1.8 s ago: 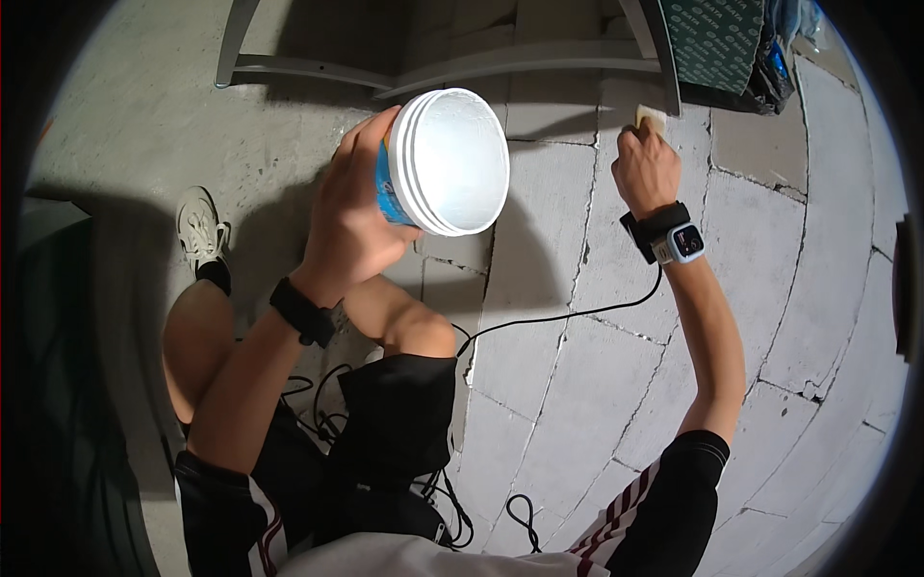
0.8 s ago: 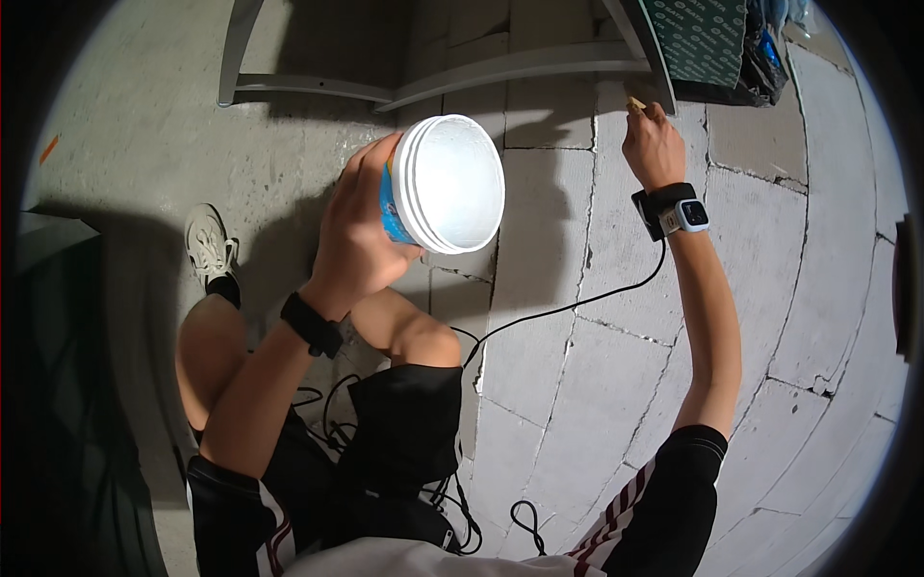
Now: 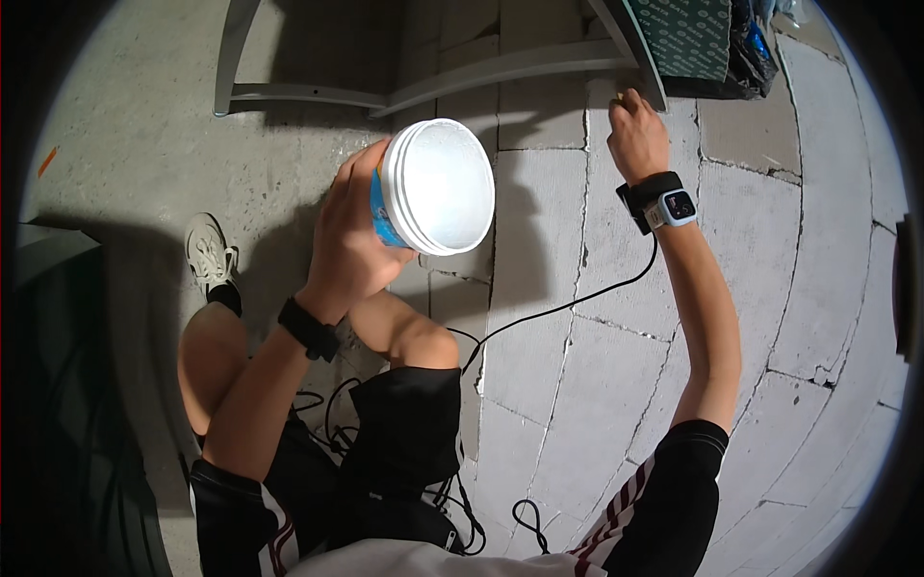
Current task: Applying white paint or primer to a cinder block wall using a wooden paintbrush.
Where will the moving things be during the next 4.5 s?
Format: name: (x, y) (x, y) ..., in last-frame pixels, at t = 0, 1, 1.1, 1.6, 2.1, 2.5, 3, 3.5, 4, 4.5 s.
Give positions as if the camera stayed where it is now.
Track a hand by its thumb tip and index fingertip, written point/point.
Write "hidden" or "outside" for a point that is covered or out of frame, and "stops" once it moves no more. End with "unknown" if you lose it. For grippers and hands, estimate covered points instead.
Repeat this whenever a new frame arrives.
wooden paintbrush: (621, 98) (632, 103) (629, 108) (607, 104) (615, 95) (612, 113) (635, 120) (638, 129) (635, 124) (626, 106)
left hand: (409, 235)/(393, 146) (401, 235)/(383, 142) (399, 234)/(380, 140) (399, 237)/(380, 144) (403, 243)/(390, 150) (400, 239)/(390, 147) (403, 238)/(393, 151) (406, 240)/(401, 154) (409, 248)/(404, 162) (409, 246)/(398, 153)
right hand: (619, 113)/(617, 108) (626, 126)/(628, 124) (617, 132)/(619, 131) (602, 122)/(608, 126) (599, 114)/(603, 115) (592, 133)/(599, 140) (584, 129)/(593, 138) (598, 141)/(607, 152) (630, 159)/(630, 162) (627, 130)/(629, 133)

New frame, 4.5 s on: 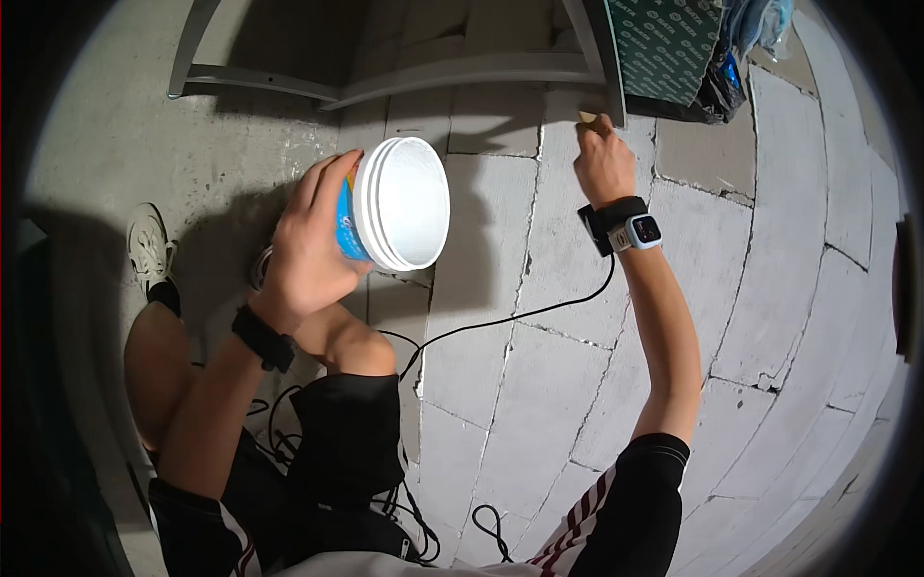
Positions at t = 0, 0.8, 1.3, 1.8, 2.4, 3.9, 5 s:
white paint tub with blue label: (393, 203) (392, 205) (395, 213) (397, 213) (400, 224) outside (510, 532)
wooden paintbrush: (589, 121) (577, 119) (587, 122) (605, 117) (612, 191) (562, 512) (549, 531)
left hand: (360, 250)/(358, 153) (359, 251)/(356, 155) (360, 254)/(362, 165) (359, 251)/(369, 167) (369, 272)/(378, 182) outside (476, 537)/(537, 544)
right hand: (587, 145)/(588, 148) (577, 148)/(574, 145) (578, 138)/(583, 136) (591, 122)/(594, 130) (607, 213)/(610, 202) (557, 527)/(562, 513) (547, 552)/(535, 541)

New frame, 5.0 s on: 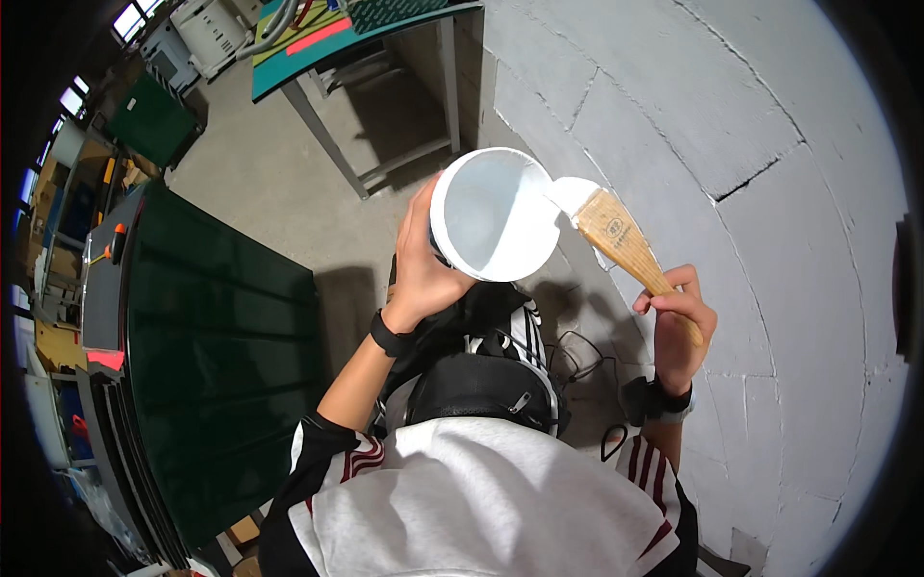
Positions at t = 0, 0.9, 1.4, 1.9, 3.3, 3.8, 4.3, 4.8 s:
white paint tub with blue label: (494, 215) (484, 211) (485, 208) (463, 186) (435, 188) (419, 202) (425, 218) (429, 223)
wooden paintbrush: (624, 248) (501, 212) (503, 212) (541, 185) (586, 124) (581, 129) (584, 131) (577, 121)
left hand: (492, 253)/(448, 175) (486, 242)/(437, 175) (484, 240)/(436, 174) (470, 225)/(421, 168) (451, 228)/(411, 180) (433, 232)/(414, 203) (433, 247)/(414, 213) (434, 253)/(415, 217)
right hand: (674, 319)/(646, 300) (516, 221)/(510, 205) (525, 221)/(516, 212) (605, 190)/(576, 180) (597, 136)/(596, 129) (587, 146)/(589, 136) (590, 169)/(586, 156) (582, 159)/(580, 151)

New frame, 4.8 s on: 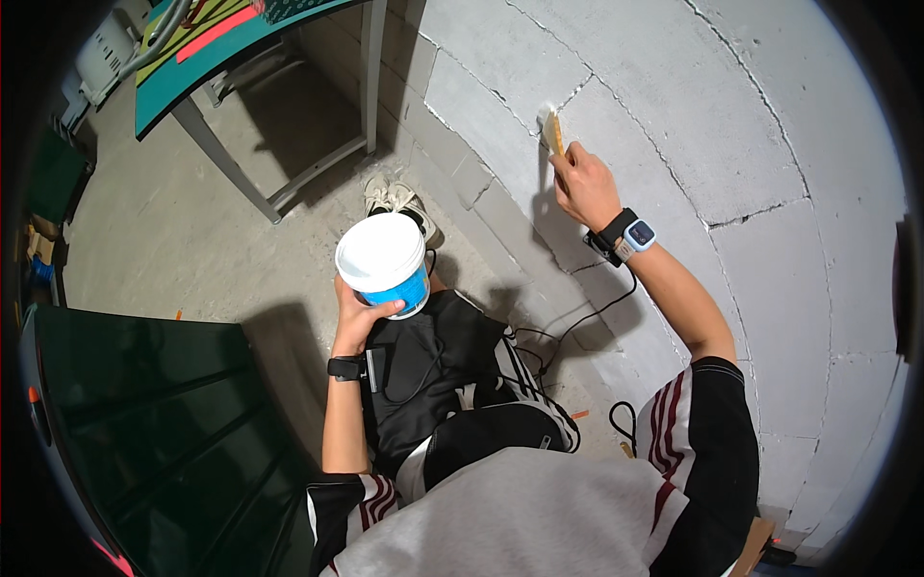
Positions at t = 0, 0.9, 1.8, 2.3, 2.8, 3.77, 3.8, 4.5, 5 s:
wooden paintbrush: (554, 134) (563, 133) (556, 139) (547, 130) (551, 136) (568, 114) (565, 112) (541, 139) (569, 120)
right hand: (561, 178)/(557, 168) (571, 173)/(570, 169) (572, 170)/(568, 164) (564, 162)/(557, 153) (569, 174)/(563, 164) (575, 162)/(572, 154) (574, 160)/(570, 152) (557, 171)/(553, 165) (582, 166)/(573, 147)

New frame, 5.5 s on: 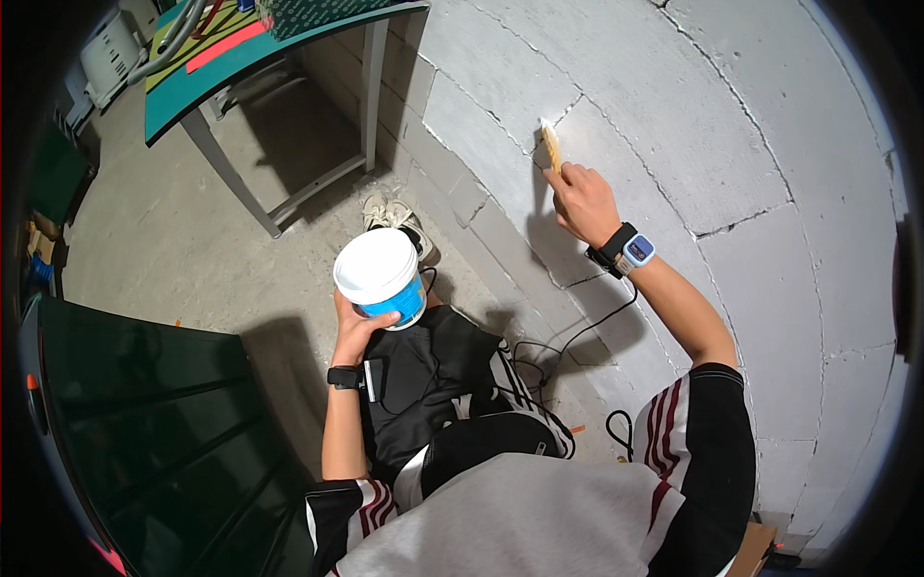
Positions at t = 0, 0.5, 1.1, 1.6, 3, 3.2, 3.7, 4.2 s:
white paint tub with blue label: (380, 278) (381, 278) (377, 278) (377, 279) (386, 275) (380, 276) (414, 240) (474, 257)
wooden paintbrush: (552, 149) (540, 163) (559, 139) (549, 137) (563, 162) (551, 171) (594, 196) (555, 267)
right hand: (561, 199)/(558, 188) (551, 195)/(548, 184) (565, 175)/(563, 167) (556, 174)/(555, 165) (589, 195)/(580, 178) (584, 200)/(576, 180) (695, 216)/(643, 195) (594, 276)/(577, 263)

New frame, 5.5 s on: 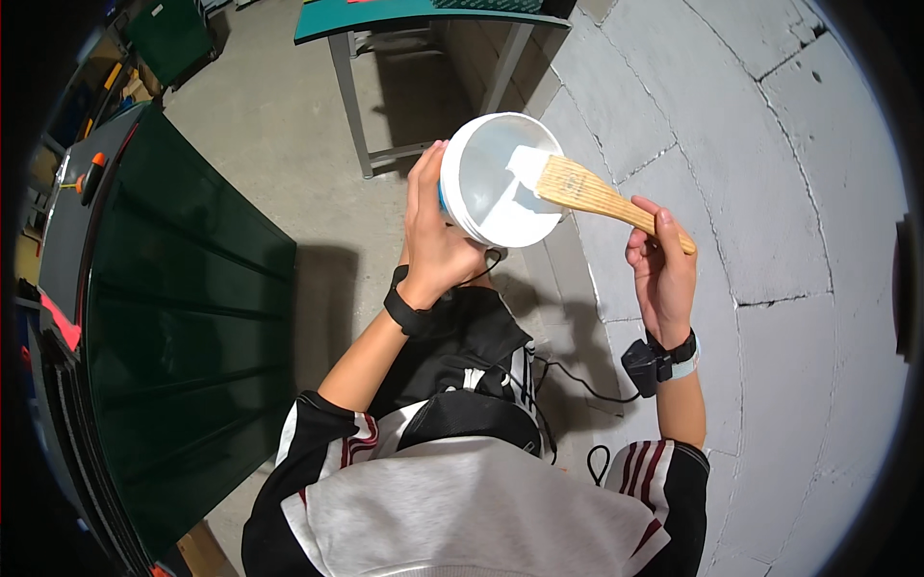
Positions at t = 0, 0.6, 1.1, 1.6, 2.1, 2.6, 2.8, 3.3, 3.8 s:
white paint tub with blue label: (501, 180) (497, 160) (486, 163) (483, 164) (484, 166) (481, 167) (486, 172) (492, 174) (485, 180)
wooden paintbrush: (593, 196) (560, 193) (540, 171) (534, 173) (544, 164) (558, 169) (550, 176) (560, 173) (588, 108)
left hand: (496, 224)/(449, 147) (488, 196)/(463, 133) (489, 192)/(456, 145) (485, 194)/(455, 146) (483, 196)/(454, 146) (487, 199)/(451, 149) (490, 203)/(459, 151) (496, 208)/(462, 153) (485, 219)/(455, 157)
right hand: (664, 212)/(631, 200) (618, 190)/(593, 191) (584, 159)/(568, 169) (573, 158)/(558, 172) (596, 154)/(576, 163) (617, 159)/(590, 164) (609, 161)/(582, 168) (617, 169)/(593, 170) (596, 140)/(599, 137)

